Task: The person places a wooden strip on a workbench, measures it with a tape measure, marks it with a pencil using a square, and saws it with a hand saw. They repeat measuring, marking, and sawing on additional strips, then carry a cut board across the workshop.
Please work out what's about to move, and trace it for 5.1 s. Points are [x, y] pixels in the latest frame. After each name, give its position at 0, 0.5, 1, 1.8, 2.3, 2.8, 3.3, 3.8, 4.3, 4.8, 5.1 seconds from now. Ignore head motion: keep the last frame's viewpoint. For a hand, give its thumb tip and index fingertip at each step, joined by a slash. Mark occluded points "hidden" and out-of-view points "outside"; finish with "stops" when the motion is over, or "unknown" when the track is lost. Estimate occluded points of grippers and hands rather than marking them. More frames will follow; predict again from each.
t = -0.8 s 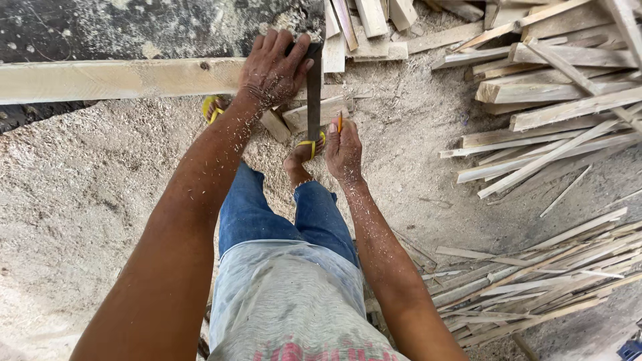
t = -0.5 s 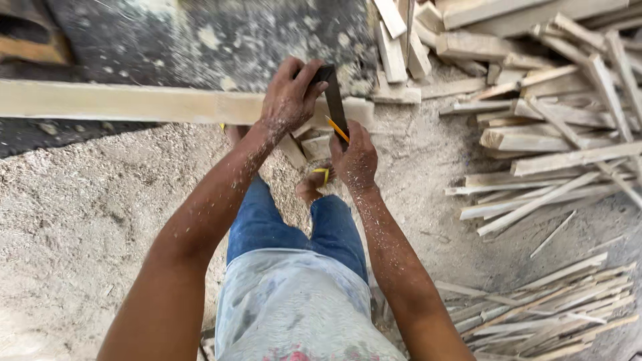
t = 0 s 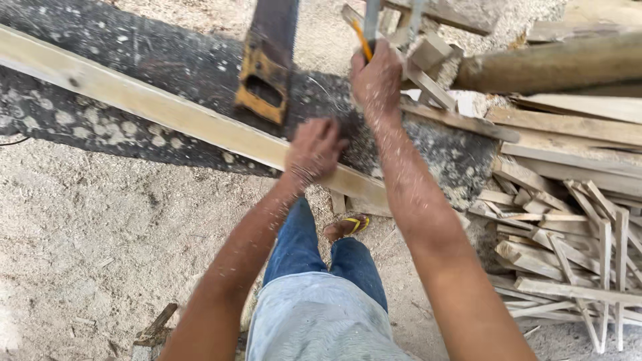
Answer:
metal try square: [372, 20] [423, 19] [423, 19] hidden hidden hidden hidden hidden hidden hidden hidden
hand saw with yellow wooden handle: [271, 45] [271, 45] [291, 45] [466, 292] [525, 262] [520, 247] [515, 246] [494, 244] [486, 266] [475, 272] [494, 212]
long pale wooden strip: [186, 116] [186, 116] [186, 116] [319, 165] [376, 155] [368, 158] [376, 164] [374, 164] [361, 157] [356, 156] [362, 159]
left hand: [345, 143]/[337, 120] [348, 153]/[347, 132] [345, 148]/[339, 129] [404, 222]/[439, 193] [459, 204]/[478, 174] [469, 182]/[463, 174] [475, 186]/[461, 178] [477, 187]/[460, 179] [455, 182]/[458, 172] [440, 175]/[460, 170] [452, 180]/[463, 173]
right hand: [357, 43]/[368, 43] outside [279, 123]/[279, 97] outside [503, 305]/[512, 287] [506, 285]/[508, 265] [499, 287]/[502, 268] [479, 288]/[486, 270] [470, 317]/[482, 302] [460, 331]/[476, 316] [472, 243]/[484, 231]

